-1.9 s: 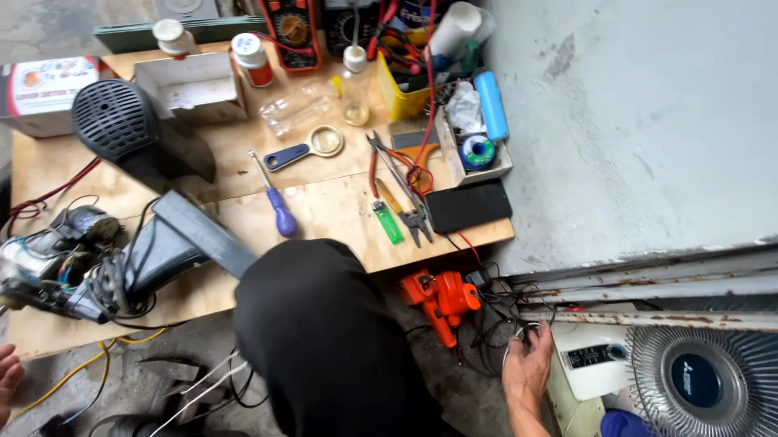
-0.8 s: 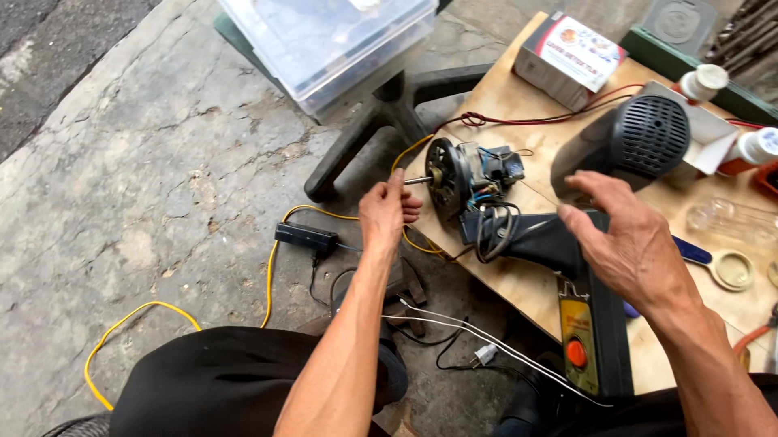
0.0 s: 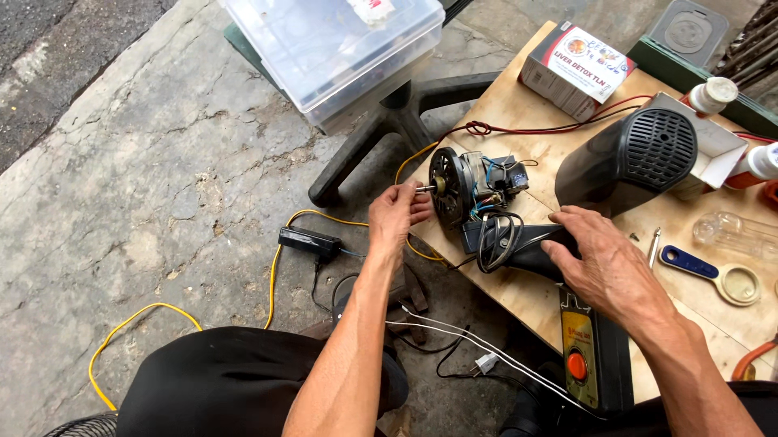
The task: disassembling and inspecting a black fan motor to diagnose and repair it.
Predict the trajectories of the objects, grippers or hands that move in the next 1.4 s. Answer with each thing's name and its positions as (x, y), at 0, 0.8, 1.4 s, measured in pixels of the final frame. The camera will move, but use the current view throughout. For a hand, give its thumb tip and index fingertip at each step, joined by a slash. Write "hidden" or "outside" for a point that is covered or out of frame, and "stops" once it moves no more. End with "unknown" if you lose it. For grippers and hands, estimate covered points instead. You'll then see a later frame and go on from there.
black fan motor with mounting arm: (501, 228) (491, 229) (476, 228)
right hand: (547, 244)/(552, 215) (548, 252)/(552, 225) outside

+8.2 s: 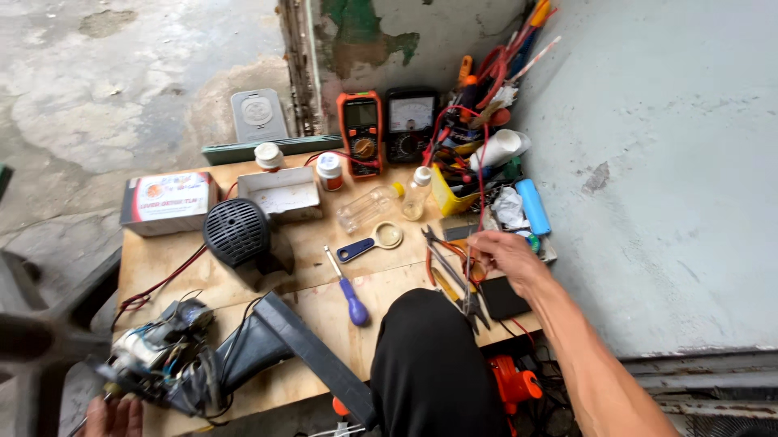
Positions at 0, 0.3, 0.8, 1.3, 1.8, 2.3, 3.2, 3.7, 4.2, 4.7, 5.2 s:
black fan motor with mounting arm: (213, 362) (218, 361) (214, 370) (240, 363) (239, 358) (244, 356) (222, 344) (219, 329) (222, 331) (228, 320) (240, 311)
black vented motor cover: (246, 243) (246, 243) (246, 243) (246, 243) (214, 232) outside outside stops
purple-handled screwdriver: (349, 291) (349, 291) (349, 291) (349, 291) (349, 291) (349, 291) (349, 291) (349, 291) (402, 290) (360, 301) (360, 301)
looped metal wire pick: (469, 273) (484, 268) (310, 325) hidden hidden hidden hidden hidden hidden (315, 249) (287, 194)
left hand: (94, 396)/(98, 401) (94, 403)/(96, 408) (101, 404)/(113, 403) (144, 433)/(159, 425) (149, 427)/(164, 420) (164, 419)/(177, 413) (170, 427)/(179, 420) (200, 416)/(207, 414) (198, 416)/(206, 414) (207, 403)/(213, 401) (223, 391)/(232, 389)
right hand: (472, 244)/(470, 246) (453, 225)/(439, 223) (301, 364)/(330, 336) (273, 292)/(298, 253) (136, 247)/(201, 184) unknown

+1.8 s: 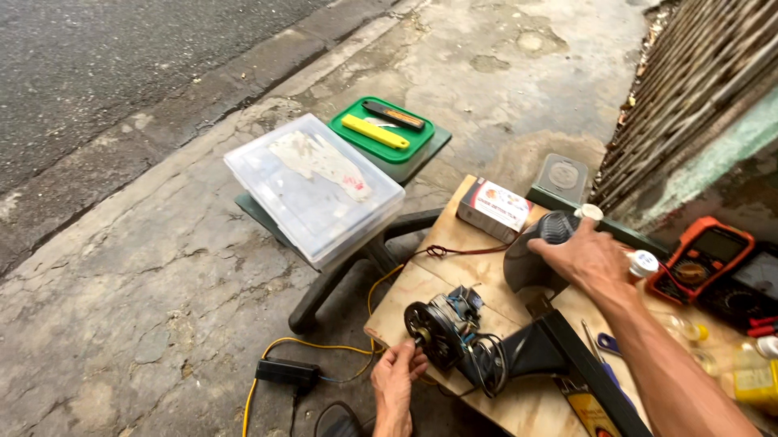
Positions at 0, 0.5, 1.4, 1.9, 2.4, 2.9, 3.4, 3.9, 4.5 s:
black fan motor with mounting arm: (489, 352) (488, 353) (486, 332) (490, 320) (492, 324) (502, 320) stops
black vented motor cover: (541, 255) (297, 143) (282, 144) stops
purple-handled screwdriver: (607, 368) (607, 368) (607, 368) (607, 368) (671, 433) (670, 410) stops
looped metal wire pick: hidden hidden hidden hidden hidden (580, 321) (628, 270) (561, 363) (471, 380)
left hand: (409, 342)/(414, 345) (412, 344)/(416, 347) (421, 354)/(422, 354) (443, 366)/(442, 369) (445, 366)/(443, 368) (457, 363)/(456, 364) (456, 363)/(456, 366) (454, 367)/(455, 368) (462, 369)/(457, 360)
right hand: (526, 237)/(584, 223) (254, 120)/(294, 81) (574, 321)/(579, 308) (630, 330)/(632, 348) outside (569, 333)/(575, 328) (596, 283)/(591, 284) (557, 337)/(548, 327) (477, 392)/(465, 368)

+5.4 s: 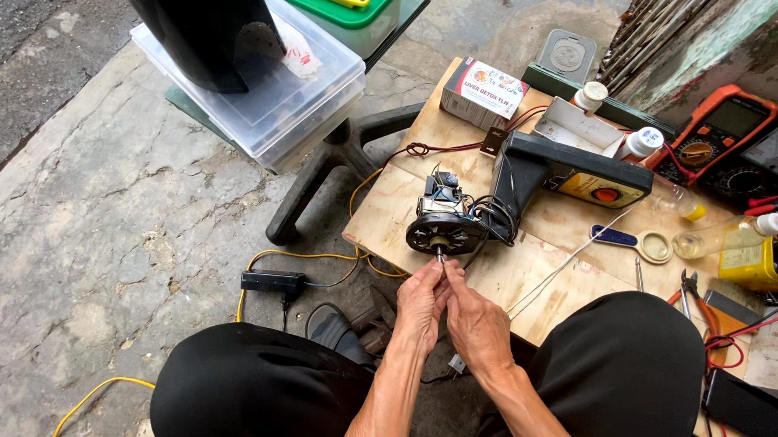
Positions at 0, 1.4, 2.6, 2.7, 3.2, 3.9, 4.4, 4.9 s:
looped metal wire pick: (445, 267) (446, 266) (594, 110) (588, 108) (583, 130) (545, 247) (544, 249) (557, 249)
left hand: (441, 264)/(446, 258) (439, 251)/(446, 252) (439, 248)/(447, 253) (439, 247)/(448, 254) (435, 245)/(448, 252) (457, 256)/(426, 252) (448, 250)/(424, 242) (422, 233)/(407, 222)
right hand: (456, 292)/(447, 261) (448, 280)/(446, 258) (599, 127)/(580, 119) (601, 131)/(579, 117) (579, 164)/(570, 145) (545, 268)/(539, 244) (538, 271)/(539, 251) (546, 271)/(551, 251)

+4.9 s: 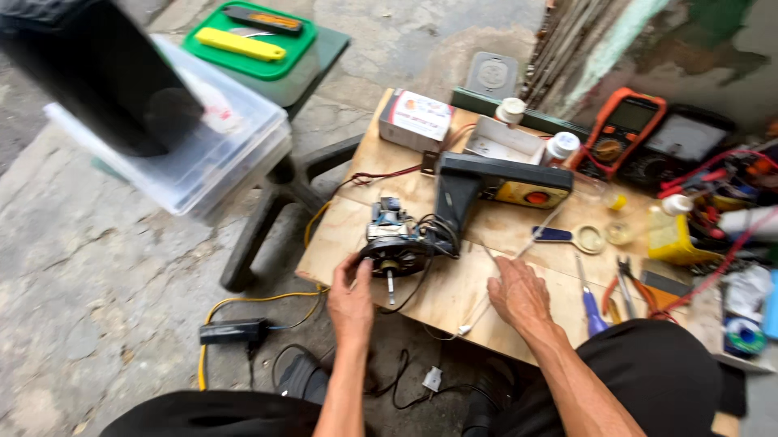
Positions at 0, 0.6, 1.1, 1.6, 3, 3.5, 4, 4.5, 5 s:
purple-handled screwdriver: (590, 303) (588, 305) (438, 333) (424, 326) (414, 336) (418, 338) (414, 342) stops
looped metal wire pick: (494, 260) (509, 275) stops
left hand: (370, 263)/(356, 254) (370, 254)/(366, 258) (375, 274)/(370, 272) (385, 288)/(379, 286) (406, 291)/(419, 293) (396, 292)/(399, 302) (411, 291)/(412, 300) (406, 284)/(416, 298) (405, 281)/(419, 291)
right hand: (495, 280)/(498, 259) (581, 318)/(592, 320) (447, 341)/(433, 332) (429, 331)/(418, 323) (417, 322)/(395, 333) (416, 326)/(413, 331) (419, 329)/(409, 335) (418, 328)/(396, 333) (411, 315)/(399, 323)

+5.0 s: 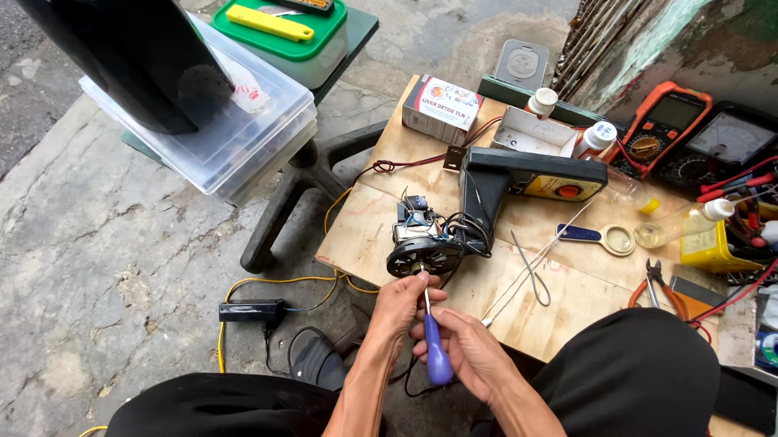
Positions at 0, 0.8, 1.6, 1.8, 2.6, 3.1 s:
purple-handled screwdriver: (433, 331) (444, 332) (453, 337) (463, 356) (502, 356) (494, 340)
left hand: (428, 272)/(441, 283) (428, 269)/(420, 266) (428, 262)/(421, 266) (427, 261)/(423, 266) (491, 206)/(487, 203) (531, 118)/(529, 116)
right hand: (433, 306)/(420, 313) (430, 295)/(424, 305) (429, 288)/(425, 296) (432, 288)/(436, 297) (487, 308)/(490, 319) (496, 312)/(479, 312)

